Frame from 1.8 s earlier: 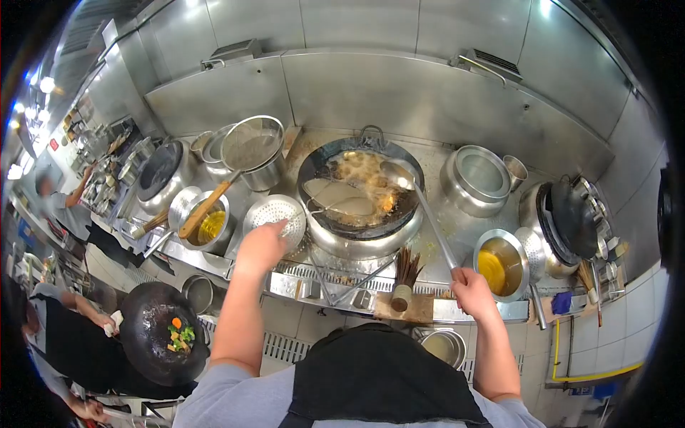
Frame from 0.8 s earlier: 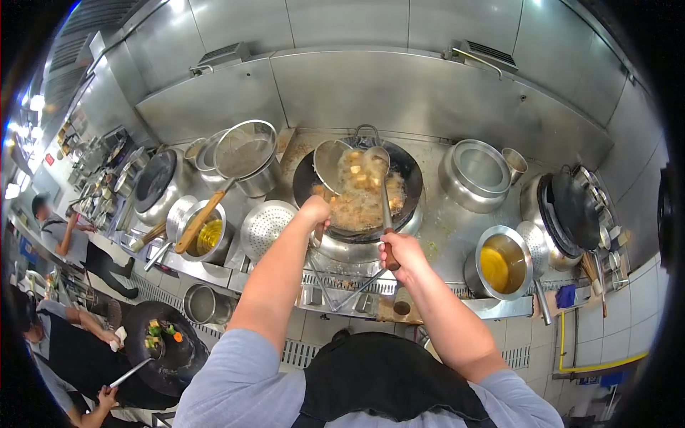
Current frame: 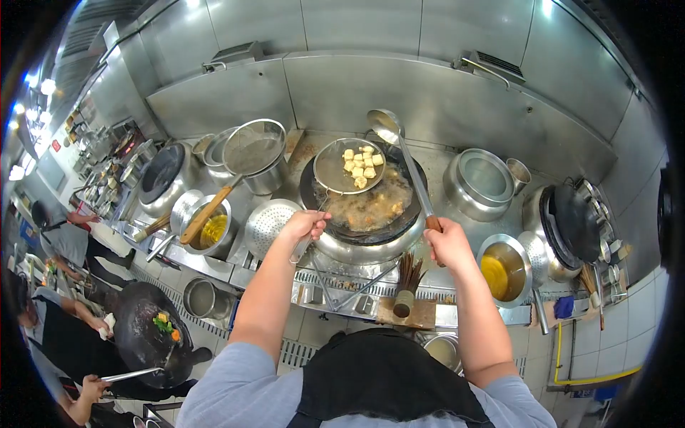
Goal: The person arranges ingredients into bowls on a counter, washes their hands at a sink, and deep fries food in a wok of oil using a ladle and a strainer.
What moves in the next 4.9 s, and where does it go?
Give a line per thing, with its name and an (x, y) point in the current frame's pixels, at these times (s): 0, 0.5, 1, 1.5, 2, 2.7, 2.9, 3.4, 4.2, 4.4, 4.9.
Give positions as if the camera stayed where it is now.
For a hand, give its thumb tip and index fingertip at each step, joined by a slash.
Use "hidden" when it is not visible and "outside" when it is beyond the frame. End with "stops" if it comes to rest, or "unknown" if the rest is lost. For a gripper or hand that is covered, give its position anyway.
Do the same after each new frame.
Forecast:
wire mesh strainer with metal handle: (340, 171) (341, 171) (340, 169) (339, 168) (340, 167) (351, 150) (356, 145) (346, 131) (462, 230) (476, 209) (352, 114)
long steel ladle with wooden grip: (411, 167) (415, 174) (414, 177) (415, 179) (418, 179) (415, 186) (419, 185) (442, 188) (551, 249) (549, 257) (457, 203)
left hand: (322, 212)/(328, 216) (323, 214)/(328, 219) (321, 212)/(326, 217) (321, 211)/(326, 215) (323, 209)/(328, 214) (336, 193)/(336, 202) (334, 188)/(333, 191) (321, 174)/(318, 181) (433, 255)/(435, 241) (441, 243)/(440, 232) (323, 194)/(321, 181)
right hand: (427, 231)/(427, 233) (429, 240)/(432, 244) (429, 243)/(430, 247) (430, 245)/(433, 250) (432, 245)/(434, 249) (430, 247)/(430, 249) (434, 250)/(433, 251) (456, 260)/(456, 263) (531, 312)/(529, 311) (533, 324)/(531, 315) (470, 264)/(467, 264)

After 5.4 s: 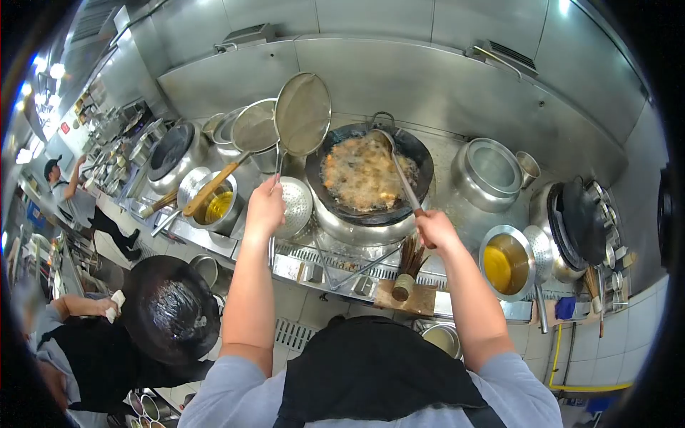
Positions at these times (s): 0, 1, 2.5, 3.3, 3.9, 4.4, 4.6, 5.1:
wire mesh strainer with metal handle: (301, 118) (309, 119) (341, 165) (317, 159) (302, 142) (301, 144) (299, 142) (285, 142)
long steel ladle with wooden grip: (402, 177) (414, 188) (419, 218) (431, 183) (415, 185) (400, 194) (390, 196) (378, 205)
thick chunk of fried pork belly: hidden hidden (381, 185) (339, 151) (324, 134) (322, 137) (318, 135) (304, 134)
left hand: (279, 185)/(281, 177) (282, 184)/(284, 176) (314, 219)/(316, 213) (297, 213)/(302, 210) (282, 200)/(288, 198) (283, 198)/(289, 199) (281, 196)/(288, 198) (269, 200)/(275, 195)
right hand: (416, 221)/(417, 226) (460, 261)/(465, 265) (453, 262)/(437, 264) (442, 246)/(444, 252) (422, 244)/(422, 248) (408, 230)/(407, 233) (403, 229)/(398, 232) (408, 242)/(398, 246)

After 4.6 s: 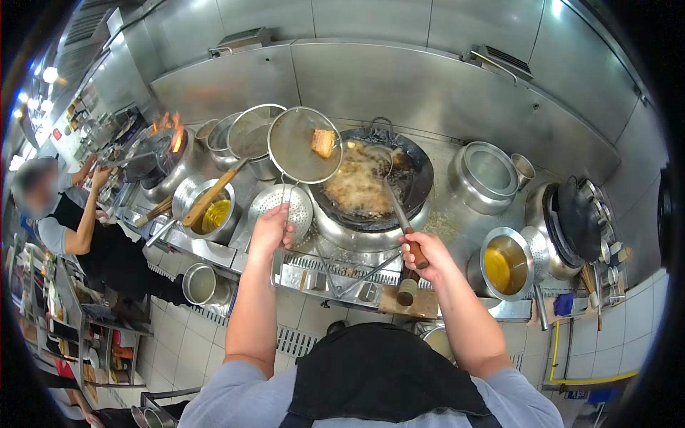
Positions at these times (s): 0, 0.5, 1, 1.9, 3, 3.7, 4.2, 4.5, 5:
wire mesh strainer with metal handle: (303, 150) (288, 150) (291, 152) (301, 156) (294, 153) (299, 155) (303, 156) (300, 151) (289, 153)
long steel ladle with wooden grip: (395, 203) (384, 212) (389, 225) (425, 178) (390, 216) (415, 230) (437, 207) (423, 174) (397, 201)
thick chunk of fried pork belly: (322, 142) (307, 141) (311, 144) (322, 150) (315, 148) (319, 149) (324, 151) (320, 145) (310, 148)
left hand: (286, 205)/(292, 207) (273, 210)/(277, 204) (275, 211)/(280, 206) (284, 215)/(289, 214) (278, 213)/(284, 209) (283, 213)/(285, 208) (286, 213)/(290, 210) (282, 211)/(286, 205) (275, 213)/(278, 209)
right hand: (409, 235)/(404, 239) (415, 249)/(405, 253) (438, 277)/(422, 279) (436, 233)/(437, 236) (433, 272)/(418, 272) (458, 295)/(444, 291) (462, 282)/(461, 279) (439, 225)/(440, 228) (426, 239)/(419, 241)

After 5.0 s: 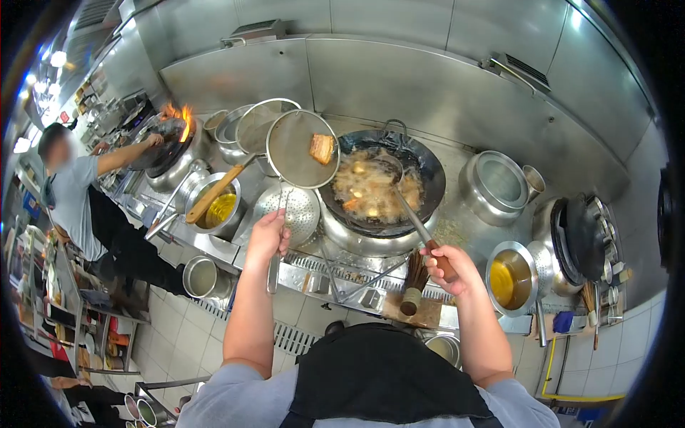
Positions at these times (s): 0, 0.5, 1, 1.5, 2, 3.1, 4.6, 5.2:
wire mesh strainer with metal handle: (300, 153) (307, 153) (308, 155) (299, 152) (279, 155) (302, 154) (283, 162) (286, 157)
long steel ladle with wooden grip: (409, 211) (414, 214) (422, 218) (391, 220) (382, 218) (432, 184) (384, 207) (394, 229)
thick chunk of fried pork belly: (322, 149) (328, 148) (330, 150) (320, 146) (300, 148) (324, 142) (304, 151) (307, 146)
left hand: (282, 215)/(286, 210) (287, 213)/(290, 208) (288, 215)/(290, 209) (281, 215)/(284, 208) (264, 219)/(268, 212) (272, 222)/(281, 215) (262, 231)/(269, 224) (265, 227)/(271, 219)
right hand: (436, 251)/(428, 253) (454, 264)/(437, 264) (449, 280)/(444, 276) (421, 266)/(410, 266) (423, 271)/(408, 269) (438, 238)/(440, 241) (411, 247)/(401, 248) (433, 283)/(421, 282)

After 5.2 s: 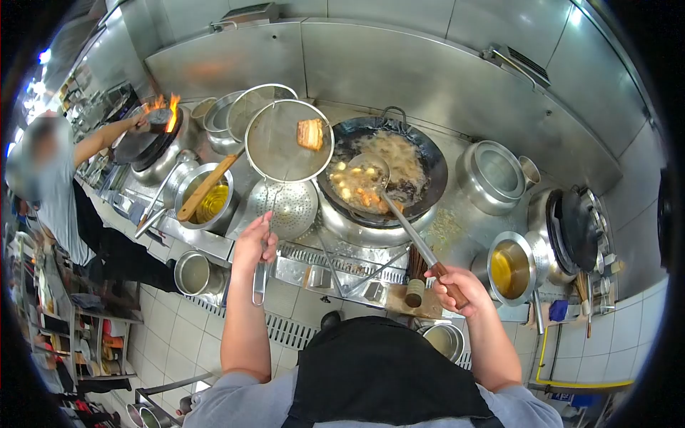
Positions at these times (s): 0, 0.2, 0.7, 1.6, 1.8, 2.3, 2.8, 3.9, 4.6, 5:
wire mesh strainer with metal handle: (287, 146) (290, 145) (296, 144) (320, 124) (314, 125) (289, 132) (288, 138) (272, 181) (279, 192) (330, 172)
long steel ladle with wooden grip: (404, 221) (406, 225) (419, 232) (437, 178) (416, 181) (400, 202) (401, 215) (406, 200) (403, 232) (423, 201)
thick chunk of fried pork belly: (309, 134) (312, 134) (319, 131) (341, 119) (336, 120) (309, 124) (309, 131) (296, 170) (303, 180) (357, 165)
narrow piece of fried pork belly: hidden hidden hidden hidden hidden hidden hidden (341, 184) (343, 193) (362, 156)
left hand: (265, 222)/(271, 212) (267, 222)/(272, 211) (271, 219)/(277, 210) (299, 173)/(303, 176) (293, 184)/(298, 180) (269, 196)/(274, 189) (268, 205)/(272, 199) (255, 257)/(258, 247) (264, 270)/(265, 258) (311, 230)/(316, 228)
right hand: (445, 277)/(431, 275) (453, 291)/(437, 287) (461, 307)/(447, 300) (443, 234)/(442, 235) (424, 237)/(424, 239) (429, 257)/(421, 255) (446, 276)/(433, 274) (456, 259)/(450, 258) (449, 283)/(429, 283) (460, 273)/(443, 268)

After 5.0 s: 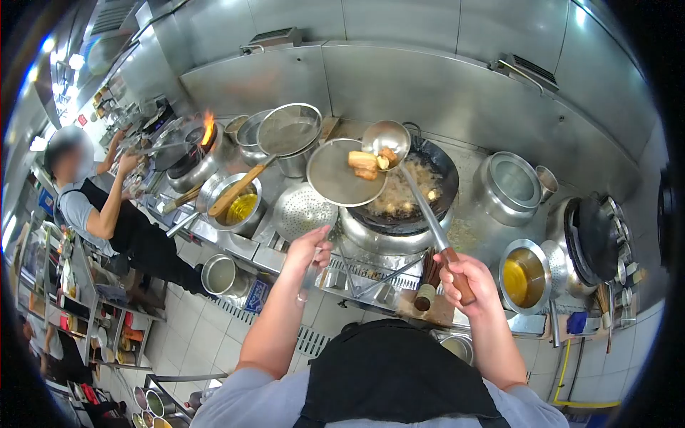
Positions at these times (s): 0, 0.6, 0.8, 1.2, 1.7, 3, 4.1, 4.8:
wire mesh strainer with metal handle: (341, 178) (347, 175) (343, 172) (359, 171) (371, 161) hidden hidden (356, 145)
long steel ladle with wooden grip: (418, 198) (446, 205) (445, 187) (402, 176) (407, 190) outside outside (478, 352)
thick chunk of fried pork belly: (365, 171) (370, 161) (364, 159) (366, 159) (381, 126) hidden hidden hidden
narrow piece of fried pork belly: (363, 159) (356, 179) (352, 177) (369, 178) (381, 151) hidden outside hidden
left hand: (323, 227)/(329, 227) (327, 228)/(335, 225) (326, 224)/(332, 224) (347, 216)/(352, 217) (362, 195)/(366, 197) (478, 304)/(476, 302) (476, 291)/(468, 297) (299, 210)/(308, 202)
right hand: (455, 265)/(439, 261) (462, 274)/(463, 273) (462, 271)/(461, 265) (432, 270)/(430, 264) (430, 253)/(419, 249) outside outside outside/(404, 412)

